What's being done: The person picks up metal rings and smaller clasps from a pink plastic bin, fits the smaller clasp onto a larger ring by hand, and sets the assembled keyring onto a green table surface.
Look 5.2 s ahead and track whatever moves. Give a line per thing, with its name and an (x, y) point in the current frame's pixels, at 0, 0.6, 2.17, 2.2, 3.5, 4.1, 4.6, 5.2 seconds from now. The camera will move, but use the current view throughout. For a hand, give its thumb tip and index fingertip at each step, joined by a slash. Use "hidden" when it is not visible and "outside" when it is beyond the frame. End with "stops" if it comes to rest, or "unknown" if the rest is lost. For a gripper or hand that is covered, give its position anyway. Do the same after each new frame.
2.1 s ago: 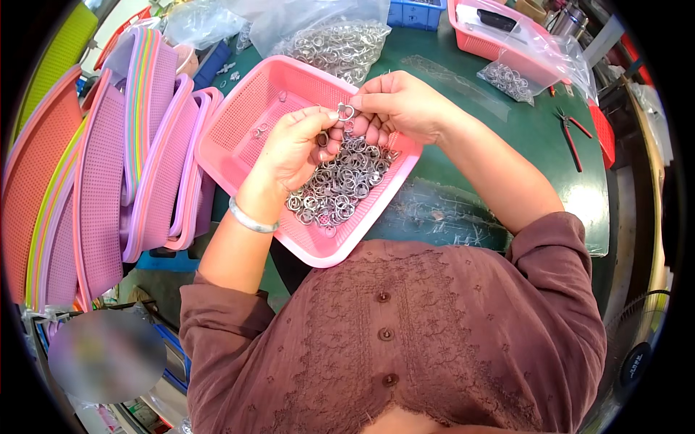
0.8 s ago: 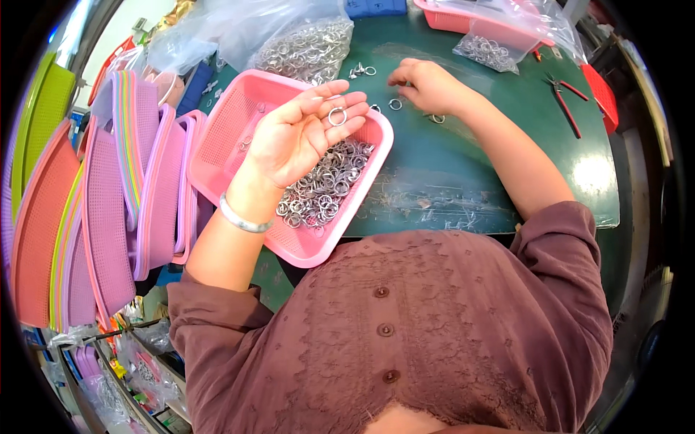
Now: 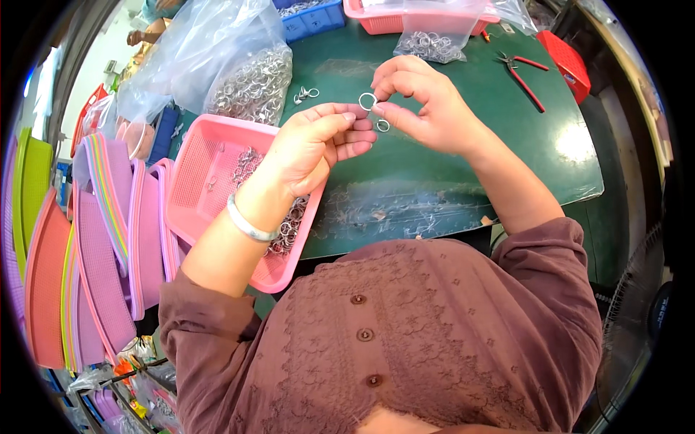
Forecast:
silver metal ring: hidden hidden hidden hidden (368, 111) (346, 120) stops
silver metal ring: (382, 125) (382, 125) (382, 125) (382, 125) hidden (386, 124) (377, 107) (373, 108)
left hand: (348, 115)/(362, 110) (355, 111)/(365, 110) (354, 113)/(360, 117) (356, 116)/(361, 120) (362, 120)/(362, 119) (342, 118)/(342, 121) (340, 116)/(344, 116) (334, 119)/(337, 115)
right hand: (382, 108)/(388, 100) (379, 116)/(388, 106) (385, 115)/(380, 109) (385, 114)/(380, 109) (377, 118)/(365, 100) (393, 123)/(381, 118) (381, 106)/(373, 101) (385, 109)/(361, 100)

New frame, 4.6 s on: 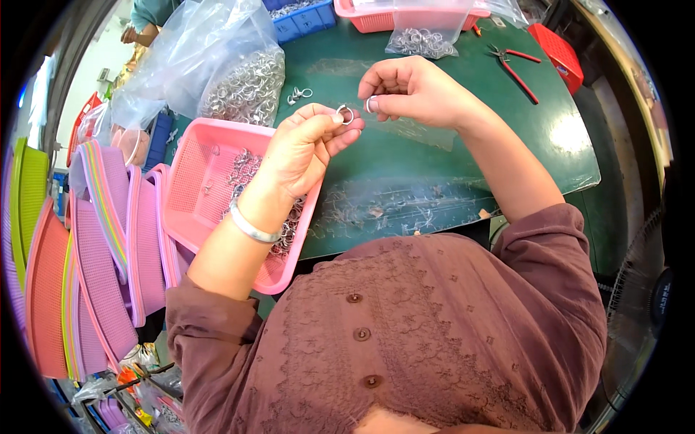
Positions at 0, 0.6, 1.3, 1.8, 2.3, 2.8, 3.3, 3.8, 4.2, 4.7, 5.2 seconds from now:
silver metal ring: (344, 114) (340, 113) (346, 120) (364, 137) (392, 164) (374, 162) stops
silver metal ring: (370, 104) (367, 105) (368, 114) (385, 134) (418, 158) (419, 161) (415, 159) (416, 154) (413, 149) (390, 176) (380, 167)
left hand: (334, 115)/(338, 115) (328, 118)/(331, 113) (335, 124)/(336, 118) (357, 137)/(360, 138) (389, 167)/(387, 171) (370, 197)/(372, 192) (372, 204)/(373, 194) (372, 203)/(374, 195) (374, 200)/(376, 190) (382, 183)/(389, 180) (378, 178)/(384, 174)
right hand: (374, 103)/(367, 99) (379, 106)/(354, 98) (377, 120)/(357, 102) (398, 135)/(380, 126) (429, 150)/(415, 144) (437, 159)/(423, 145) (429, 163)/(429, 151) (425, 157)/(421, 148) (419, 140)/(416, 150) (390, 167)/(393, 175) (398, 151)/(384, 156)

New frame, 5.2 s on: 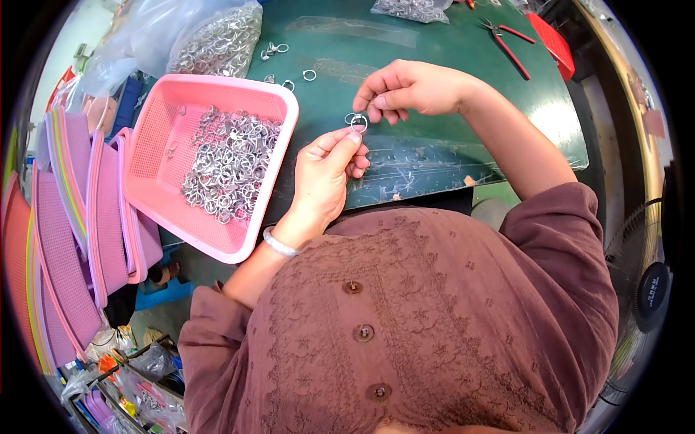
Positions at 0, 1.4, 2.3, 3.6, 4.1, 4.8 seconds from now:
silver metal ring: (358, 124) (365, 113) (370, 150) hidden hidden hidden
left hand: (355, 135)/(362, 131) (345, 138)/(345, 131) (344, 151)/(346, 141) (215, 206)/(219, 196) (201, 207)/(203, 198) (201, 187)/(197, 175)
right hand: (379, 107)/(363, 112) (368, 99)/(367, 112) (381, 159)/(366, 141) (493, 16)/(492, 13) (484, 18)/(476, 13) outside

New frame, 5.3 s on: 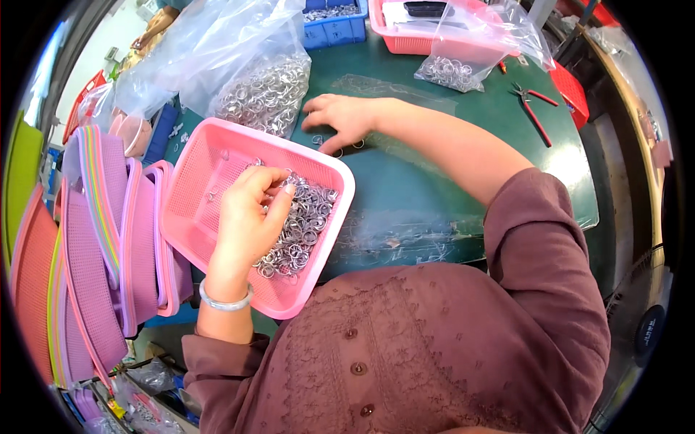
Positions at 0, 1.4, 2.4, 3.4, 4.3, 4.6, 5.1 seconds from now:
pair of silver rings: hidden hidden (476, 149) (486, 153) (506, 135) (486, 131) (425, 125)
right hand: (325, 148)/(305, 126) (422, 154)/(419, 149) (482, 142)/(469, 132) (489, 162)/(484, 144) (505, 138)/(498, 132) (489, 132)/(478, 125) (430, 126)/(416, 120)

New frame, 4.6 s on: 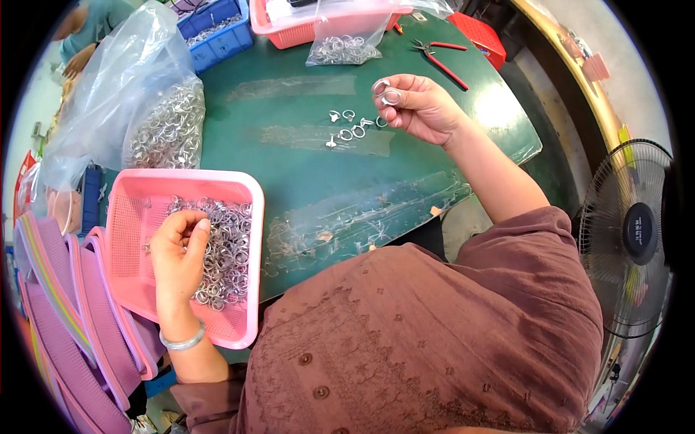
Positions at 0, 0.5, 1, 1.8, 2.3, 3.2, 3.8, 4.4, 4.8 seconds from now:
silver metal ring: (381, 120) (381, 120) (381, 120) (379, 122) (376, 124) (369, 128) (373, 127) (372, 121) (383, 112)
pair of silver rings: (387, 92) (317, 107) (243, 151) hidden hidden hidden hidden hidden hidden
left hand: (204, 223)/(204, 219) (212, 223)/(211, 218) (198, 212)/(196, 204) (183, 210)/(182, 199) (186, 211)/(186, 202) (188, 213)/(190, 205) (191, 213)/(192, 207) unknown
right hand: (390, 92)/(377, 90) (321, 107)/(307, 106) (244, 154)/(235, 152) (386, 117)/(379, 109) (378, 126)/(364, 119) (375, 124)/(362, 117) (384, 119)/(371, 107) (374, 120)/(369, 116) (389, 109)/(376, 103)

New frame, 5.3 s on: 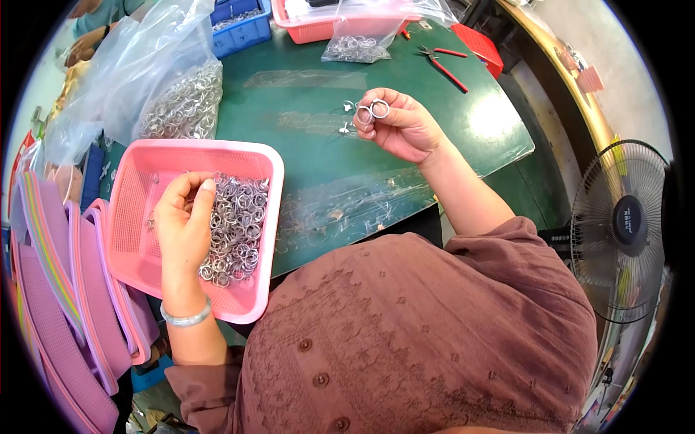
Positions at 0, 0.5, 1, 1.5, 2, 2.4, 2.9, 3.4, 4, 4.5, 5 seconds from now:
silver metal ring: (379, 109) (280, 129) (233, 156) (224, 159) (222, 161) (220, 163) (216, 161) (218, 165) (251, 124) hidden hidden
silver ring with flat setting: (364, 114) (268, 139) (226, 169) (223, 163) (221, 158) (219, 161) (216, 157) (218, 161) hidden hidden hidden
left hand: (209, 182)/(211, 177) (222, 180)/(227, 167) (216, 174)/(218, 180) (218, 175)/(226, 166) (220, 176)/(223, 174) (217, 174)/(221, 175) (213, 170)/(219, 171) (216, 175)/(224, 166) (216, 188)/(227, 178) (219, 194)/(229, 182) (263, 293)/(235, 139)
right hand: (382, 109)/(372, 102) (282, 127)/(268, 122) (232, 153)/(220, 151) (223, 157)/(210, 149) (224, 163)/(209, 154) (219, 166)/(206, 158) (224, 158)/(209, 142) (228, 158)/(212, 137) (261, 121)/(249, 103) outside (501, 252)/(472, 219)

